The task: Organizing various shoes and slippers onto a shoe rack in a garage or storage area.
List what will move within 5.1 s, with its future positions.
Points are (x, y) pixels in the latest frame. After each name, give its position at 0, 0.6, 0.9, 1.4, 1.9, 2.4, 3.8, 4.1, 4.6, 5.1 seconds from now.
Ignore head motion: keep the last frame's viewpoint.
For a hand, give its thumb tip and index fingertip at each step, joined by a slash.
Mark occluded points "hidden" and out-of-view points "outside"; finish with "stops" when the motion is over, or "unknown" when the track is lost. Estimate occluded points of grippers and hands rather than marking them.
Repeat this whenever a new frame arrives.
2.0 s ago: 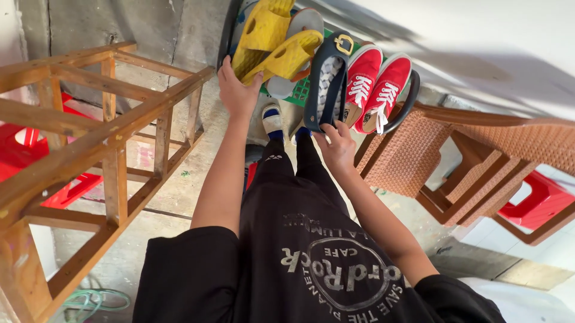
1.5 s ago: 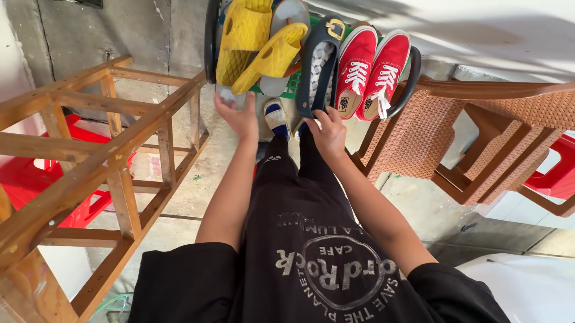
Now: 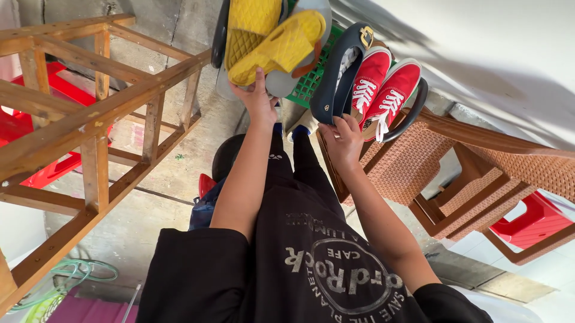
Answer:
yellow slide sandal: (252, 25) (256, 22) (259, 24) (258, 25) (226, 30) (192, 55) (199, 75) (211, 76) (221, 83) (199, 103)
yellow slide sandal: (279, 48) (286, 49) (294, 47) (293, 41) (272, 56) (240, 106) (235, 121) (244, 124) (254, 130) (238, 142)
grey flip-flop with orange strap: (300, 58) (298, 65) (294, 73) (298, 70) (274, 91) (246, 114) (238, 130) (248, 133) (258, 140) (243, 154)
navy flat with gold buckle: (340, 74) (337, 72) (335, 73) (331, 74) (326, 68) (308, 60) (304, 51) (305, 52) (303, 63) (294, 65)
navy flat with gold buckle: hidden hidden hidden hidden (341, 75) (332, 68) stops
left hand: (258, 70)/(231, 77) (254, 68)/(243, 68) (267, 74)/(255, 71) (273, 69)/(253, 67) (238, 90)/(223, 81) (207, 129)/(191, 121) (203, 142)/(191, 132) (213, 143)/(201, 135) (223, 147)/(212, 138) (212, 164)/(200, 158)
right hand: (322, 125)/(333, 118) (318, 124)/(328, 118) (315, 123)/(326, 118) (312, 123)/(323, 118) (307, 118)/(313, 113) (292, 113)/(296, 109) (301, 111)/(303, 86) (309, 103)/(299, 81) (306, 113)/(309, 106) (272, 106)/(274, 92)

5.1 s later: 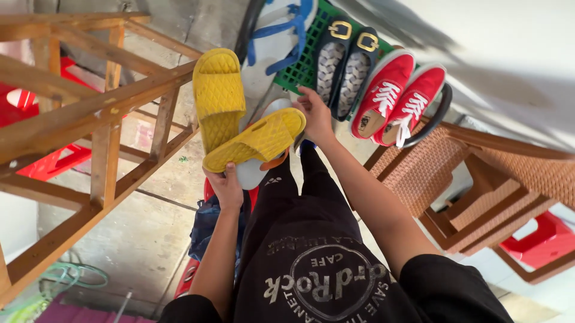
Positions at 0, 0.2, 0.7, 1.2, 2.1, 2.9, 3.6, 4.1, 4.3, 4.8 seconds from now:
yellow slide sandal: (219, 99) (212, 104) (209, 110) (233, 132) (272, 148) (270, 115) (265, 108) stops
yellow slide sandal: (258, 141) (249, 142) (236, 138) (265, 171) (288, 174) (285, 129) (280, 119) stops
grey flip-flop with orange strap: (264, 153) (254, 153) (238, 148) (260, 160) (294, 193) (287, 139) (286, 123) stops
pair of white flip-flops with blue straps: (277, 38) (277, 38) (272, 40) (302, 97) (319, 169) (312, 132) (308, 111) stops
pair of black flats: hidden hidden hidden hidden hidden hidden hidden (301, 90) (304, 86) (303, 103)
left hand: (231, 162)/(217, 155) (226, 166)/(214, 161) (219, 164)/(209, 161) (246, 181)/(235, 179) (283, 184)/(272, 183) (279, 141)/(270, 141) (291, 139)/(280, 143) (302, 123)/(299, 117) (303, 114)/(301, 108) (292, 138)/(291, 133)
right hand: (295, 104)/(298, 90) (284, 71)/(292, 62) (270, 57)/(280, 52) (306, 116)/(318, 96) (323, 179)/(329, 170) (315, 139)/(318, 134) (305, 130)/(312, 124) (305, 95)/(312, 84) (305, 88)/(311, 78) (295, 133)/(299, 127)

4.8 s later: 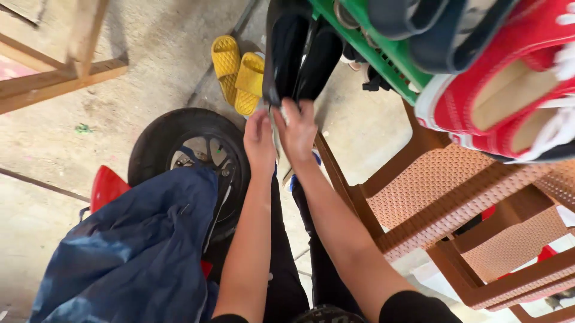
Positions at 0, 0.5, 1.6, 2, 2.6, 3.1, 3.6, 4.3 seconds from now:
pair of black flats: (299, 52) (300, 157) outside outside outside outside hidden hidden
left hand: (267, 119)/(267, 111) (261, 241)/(251, 222) outside outside outside outside (261, 155)/(262, 149) (275, 122)/(273, 116)
right hand: (276, 109)/(284, 99) (281, 253)/(291, 241) outside outside outside (261, 44)/outside (289, 145)/(298, 133) (288, 105)/(303, 101)

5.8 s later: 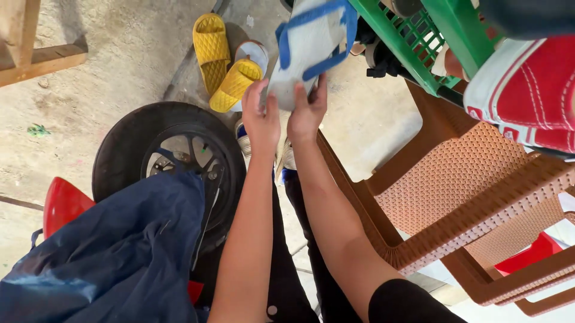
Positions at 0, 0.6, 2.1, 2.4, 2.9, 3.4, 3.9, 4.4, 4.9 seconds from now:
yellow slide sandal: (235, 85) (235, 85) (235, 85) (235, 81) (218, 72) (220, 77) (213, 80) (204, 102) (236, 70)
grey flip-flop with orange strap: (251, 65) (251, 65) (251, 65) (251, 65) (253, 67) (251, 66) (244, 59) (271, 37) outside
pair of white flip-flops with blue straps: (313, 47) (331, 10) (328, 5) stops
left hand: (271, 95)/(267, 80) (313, 36)/(304, 6) (226, 67)/(217, 60) (231, 107)/(216, 94) (214, 88)/(207, 81) (222, 86)/(219, 82) (214, 90)/(215, 91) (208, 118)/(207, 112) (231, 93)/(234, 88)
right hand: (299, 84)/(319, 68) (337, 20)/(367, 10) (262, 56)/(279, 35) (256, 100)/(274, 81) (252, 87)/(268, 73) (248, 89)/(259, 81) (241, 92)/(249, 78) (262, 87)/(274, 66) outside

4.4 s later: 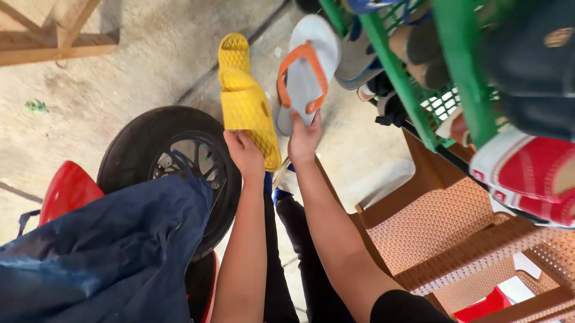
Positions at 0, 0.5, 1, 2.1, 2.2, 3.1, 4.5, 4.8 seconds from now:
yellow slide sandal: (234, 57) (234, 57) (234, 57) (249, 97) (251, 100) (314, 137) (365, 127) (373, 117)
yellow slide sandal: (249, 117) (287, 96) (281, 86) (236, 73) (238, 75) (344, 164) (408, 168) (421, 166)
grey flip-flop with orange strap: (307, 72) (337, 38) (322, 17) (356, 39) (356, 39) hidden hidden hidden
left hand: (239, 130)/(238, 124) (266, 112)/(269, 108) (260, 105)/(261, 102) (243, 87)/(227, 79) (244, 92)/(229, 83) (294, 176)/(292, 154) (331, 137)/(341, 132) (350, 116)/(360, 113)
right hand: (294, 113)/(307, 97) (344, 39)/(365, 33) (343, 19)/(348, 13) (250, 93)/(261, 74) (251, 96)/(261, 78) (306, 186)/(317, 169) (354, 174)/(357, 166) (371, 160)/(375, 151)

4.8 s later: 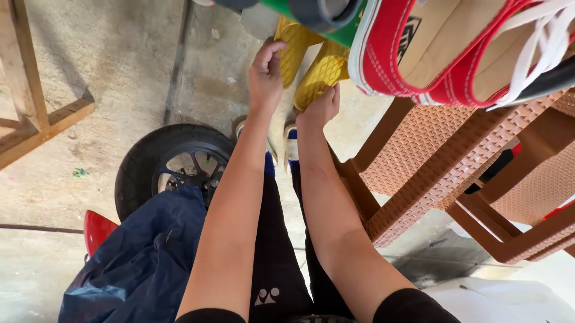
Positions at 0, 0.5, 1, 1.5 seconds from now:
yellow slide sandal: (294, 43) (308, 46) (306, 42) hidden
yellow slide sandal: (323, 74) (331, 52) (337, 51) (337, 51)
left hand: (276, 54)/(283, 46) (298, 49)/(288, 22) (294, 58)/(289, 44) (287, 172)/(289, 161)
right hand: (330, 88)/(336, 75) (341, 55)/(351, 59) (345, 67)/(349, 68) (299, 154)/(306, 140)

